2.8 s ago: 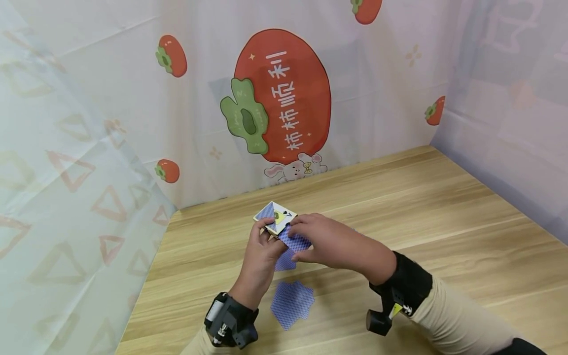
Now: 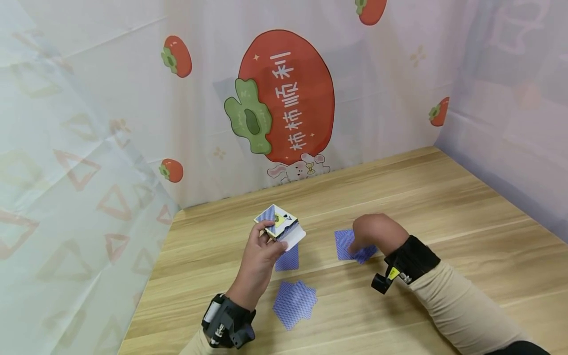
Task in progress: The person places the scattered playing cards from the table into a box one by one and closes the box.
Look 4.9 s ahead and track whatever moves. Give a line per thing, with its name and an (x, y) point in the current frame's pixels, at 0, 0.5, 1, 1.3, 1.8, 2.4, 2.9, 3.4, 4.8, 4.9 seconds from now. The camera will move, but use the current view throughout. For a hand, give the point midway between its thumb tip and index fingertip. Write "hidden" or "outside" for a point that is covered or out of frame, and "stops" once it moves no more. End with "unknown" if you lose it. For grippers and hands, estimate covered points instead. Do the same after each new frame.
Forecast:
small bunch of blue-backed cards: (353, 245) (346, 244) (336, 247) (335, 248) (334, 249) (328, 243) (327, 236) (330, 221) (313, 236) (312, 236)
right hand: (354, 251) (350, 260) (336, 251) (331, 251) (328, 253) (319, 244) (320, 237) (320, 223) (300, 242) (300, 241)

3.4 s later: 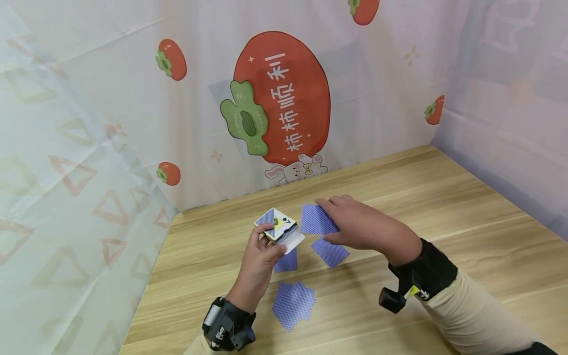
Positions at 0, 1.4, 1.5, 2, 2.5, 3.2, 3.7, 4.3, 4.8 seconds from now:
small bunch of blue-backed cards: (319, 220) (300, 235) (300, 235) (298, 235) (299, 237) hidden hidden hidden hidden
right hand: (317, 223) (297, 242) (297, 242) (296, 238) (291, 242) (299, 226) (306, 227) (320, 239) (325, 246)

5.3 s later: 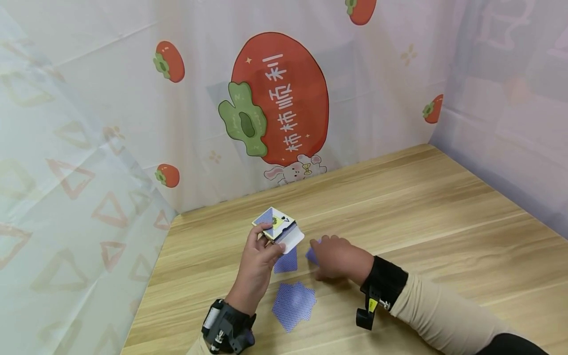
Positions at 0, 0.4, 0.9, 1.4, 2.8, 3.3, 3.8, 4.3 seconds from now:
blue-backed playing card: (319, 257) (318, 270) (324, 274) (315, 267) (313, 245) (304, 232) (287, 230) (281, 229)
right hand: (311, 262) (312, 271) (320, 277) (313, 270) (312, 253) (300, 243) (290, 242) (285, 239)

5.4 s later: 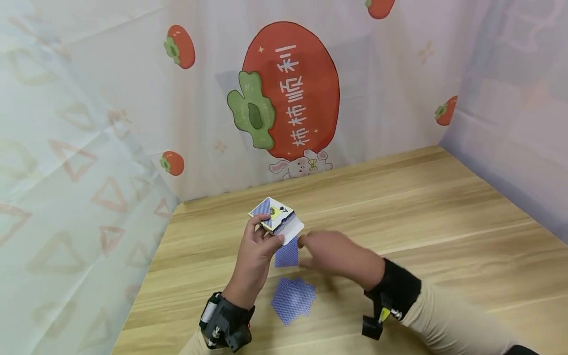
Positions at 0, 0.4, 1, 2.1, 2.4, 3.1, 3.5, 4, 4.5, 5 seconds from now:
small bunch of blue-backed cards: (294, 298) (291, 298) (301, 303) (340, 257) (332, 253) (322, 255) (322, 246) (310, 232) (299, 232) (297, 231)
blue-backed playing card: hidden hidden (295, 313) (302, 293) stops
right hand: (295, 260) (280, 302) (294, 313) (332, 259) (328, 256) (317, 260) (315, 251) (305, 240) (295, 240) (293, 236)

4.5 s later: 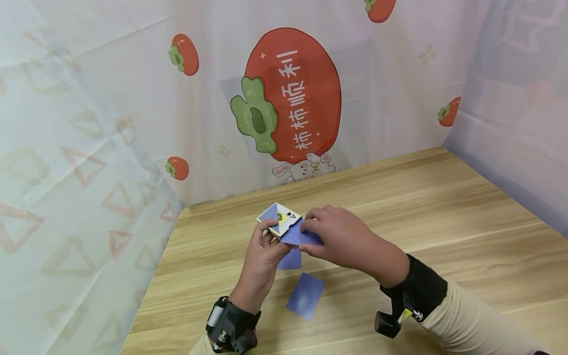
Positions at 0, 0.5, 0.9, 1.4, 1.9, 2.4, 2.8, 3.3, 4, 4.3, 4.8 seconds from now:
blue-backed playing card: (305, 296) (305, 296) (305, 296) (305, 296) (305, 296) (305, 296) (305, 296) (308, 304) (308, 310) (305, 311) (305, 316)
right hand: (298, 243) (296, 238) (289, 242) (296, 230) (303, 232) (301, 275) (302, 302) (305, 304) (308, 312) (303, 314) (304, 318)

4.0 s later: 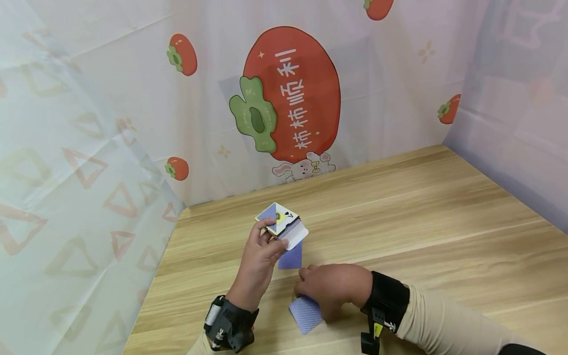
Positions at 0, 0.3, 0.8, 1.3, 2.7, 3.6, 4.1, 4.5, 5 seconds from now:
blue-backed playing card: (308, 310) (305, 311) (306, 316) (320, 291) (308, 231) (310, 235) (309, 230) (301, 227) (304, 235)
right hand: (308, 312) (303, 313) (304, 317) (326, 294) (309, 240) (311, 246) (310, 241) (301, 238) (305, 247)

